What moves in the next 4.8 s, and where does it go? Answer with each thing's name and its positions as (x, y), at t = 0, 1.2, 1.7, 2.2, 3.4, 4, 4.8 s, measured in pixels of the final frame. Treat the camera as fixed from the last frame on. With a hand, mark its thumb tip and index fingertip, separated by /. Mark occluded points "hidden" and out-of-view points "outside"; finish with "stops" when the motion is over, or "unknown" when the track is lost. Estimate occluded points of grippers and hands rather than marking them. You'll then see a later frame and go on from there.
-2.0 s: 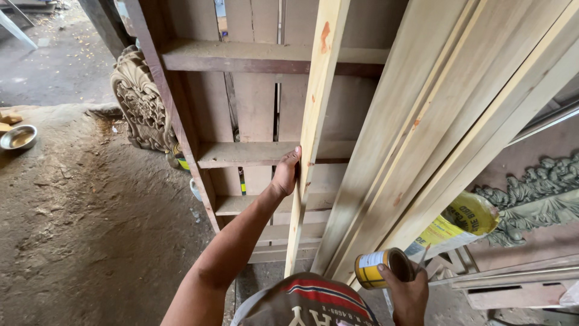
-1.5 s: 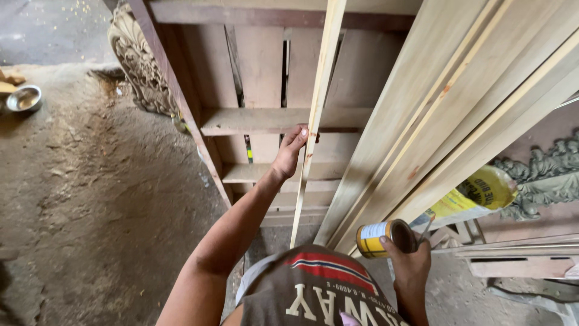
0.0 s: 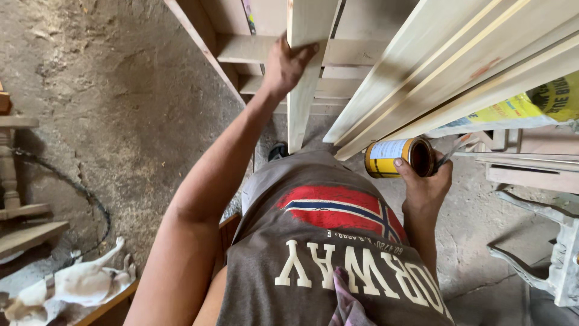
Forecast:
pale wooden plank: (309, 45) outside stops
yellow can of wood filler: (400, 158) (298, 155) (228, 119) (234, 115) stops
black-handled putty knife: (448, 155) hidden (347, 38) outside (334, 26) (337, 33) (336, 43)
left hand: (315, 43)/(310, 36) (303, 187)/(281, 126) (251, 146)/(205, 91) (253, 146)/(211, 86) (255, 136)/(210, 86) (256, 135)/(214, 86) (257, 134)/(215, 85)
right hand: (400, 162)/(426, 150) (283, 183)/(311, 128) (362, 59)/(355, 34) (345, 6)/outside (333, 32)/(312, 24) (333, 35)/(317, 25) (338, 48)/(318, 40)

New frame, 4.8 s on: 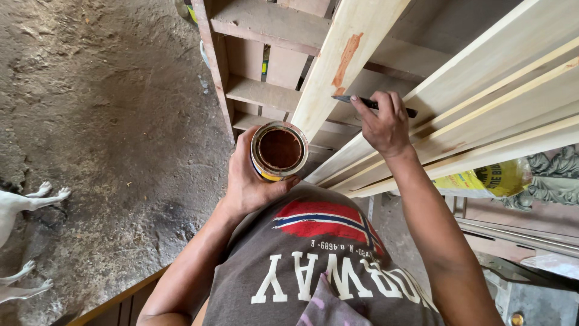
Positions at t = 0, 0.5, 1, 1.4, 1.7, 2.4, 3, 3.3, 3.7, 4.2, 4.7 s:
yellow can of wood filler: (279, 151) (279, 152) (280, 152) (282, 152) (280, 150) (280, 150) (280, 148) (280, 147) (280, 146) (277, 144) (277, 137)
black-handled putty knife: (367, 103) (365, 108) (372, 91) (372, 63) (383, 52) (369, 66) (405, 33) (403, 34) outside outside outside
left hand: (296, 176)/(265, 126) (294, 176)/(265, 125) (294, 179)/(266, 126) (296, 179)/(267, 125) (295, 177)/(266, 124) (295, 175)/(266, 122) (294, 175)/(267, 122) (295, 173)/(266, 121) (295, 173)/(268, 122) (292, 168)/(266, 119) (293, 164)/(267, 115)
right hand: (367, 107)/(352, 98) (362, 113)/(349, 103) (368, 98)/(361, 84) (367, 64)/(356, 48) (379, 61)/(372, 41) (362, 68)/(351, 52) (401, 35)/(389, 10) (395, 45)/(389, 21) (424, 2)/outside outside outside

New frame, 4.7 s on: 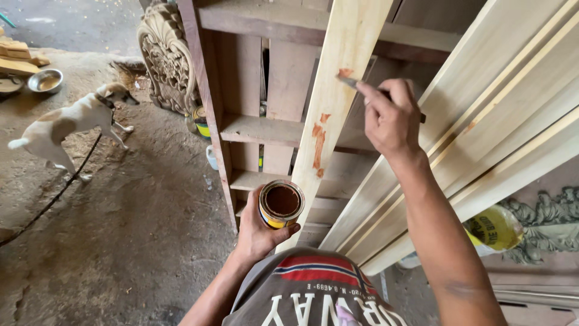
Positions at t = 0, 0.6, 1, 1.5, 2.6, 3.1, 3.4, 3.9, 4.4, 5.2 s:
yellow can of wood filler: (280, 204) (274, 202) (273, 197) (267, 189) (254, 180) (275, 198) (278, 223) (310, 290) (327, 318) outside
black-handled putty knife: (369, 91) (384, 46) outside (379, 38) hidden (378, 164) (400, 237) (365, 303) outside outside
left hand: (296, 226)/(272, 186) (290, 223)/(266, 184) (288, 220)/(265, 177) (281, 213)/(263, 172) (268, 203)/(252, 161) (286, 223)/(273, 179) (290, 250)/(270, 198) (316, 318)/(303, 265) outside/(323, 294) outside
right hand: (372, 97)/(359, 82) (394, 65)/(385, 45) outside (388, 51)/(385, 31) outside (384, 175)/(386, 164) (406, 252)/(406, 239) (372, 310)/(367, 298) outside/(379, 325) outside

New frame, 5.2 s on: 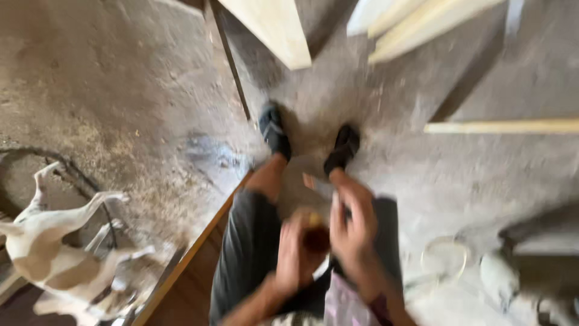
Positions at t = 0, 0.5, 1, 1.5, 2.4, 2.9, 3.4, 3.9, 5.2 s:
yellow can of wood filler: (315, 237) (273, 192) (220, 138) (201, 142) (204, 140) (208, 141) (211, 140) (208, 147) (212, 144)
black-handled putty knife: (326, 190) (311, 166) (298, 145) (279, 129) (274, 130) (274, 129) (275, 123) (246, 127) (222, 135)
left hand: (328, 250)/(311, 221) (287, 203)/(259, 180) (235, 137)/(198, 128) (220, 144)/(184, 137) (221, 142)/(188, 138) (226, 142)/(193, 139) (229, 144)/(194, 139) (226, 150)/(188, 143) (231, 151)/(193, 138)
right hand: (338, 197)/(341, 190) (319, 169)/(318, 165) (305, 146)/(301, 139) (288, 133)/(279, 131) (276, 131)/(263, 131) (278, 129)/(265, 130) (280, 125)/(269, 123) (262, 132)/(251, 132) (230, 133)/(211, 139)

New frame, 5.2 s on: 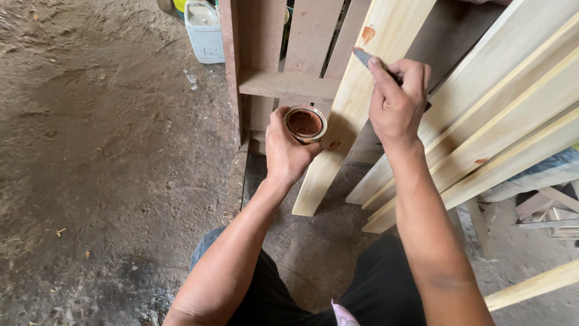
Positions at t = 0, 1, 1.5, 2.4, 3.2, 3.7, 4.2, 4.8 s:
yellow can of wood filler: (304, 125) (311, 125) (321, 129) (324, 127) stops
black-handled putty knife: (380, 67) (382, 88) (376, 94) outside outside outside outside outside
left hand: (322, 144)/(286, 108) (329, 146)/(295, 110) (334, 149)/(310, 106) stops
right hand: (379, 79)/(369, 61) (380, 93)/(372, 78) (377, 93)/(367, 80) (454, 18)/outside outside outside outside outside

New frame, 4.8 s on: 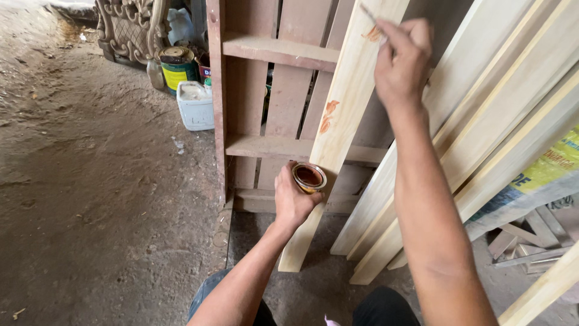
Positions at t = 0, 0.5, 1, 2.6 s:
pale wooden plank: (340, 118) (340, 118) (340, 118) (317, 223)
yellow can of wood filler: (308, 178) (304, 188) (326, 290) (321, 295)
black-handled putty knife: (378, 24) (375, 186) (366, 211) (322, 250)
left hand: (320, 195)/(294, 163) (317, 203)/(287, 169) (319, 312)/(318, 273) (316, 217)/(303, 213)
right hand: (390, 44)/(381, 23) (377, 191)/(378, 183) (369, 220)/(369, 215) (323, 256)/(311, 250)

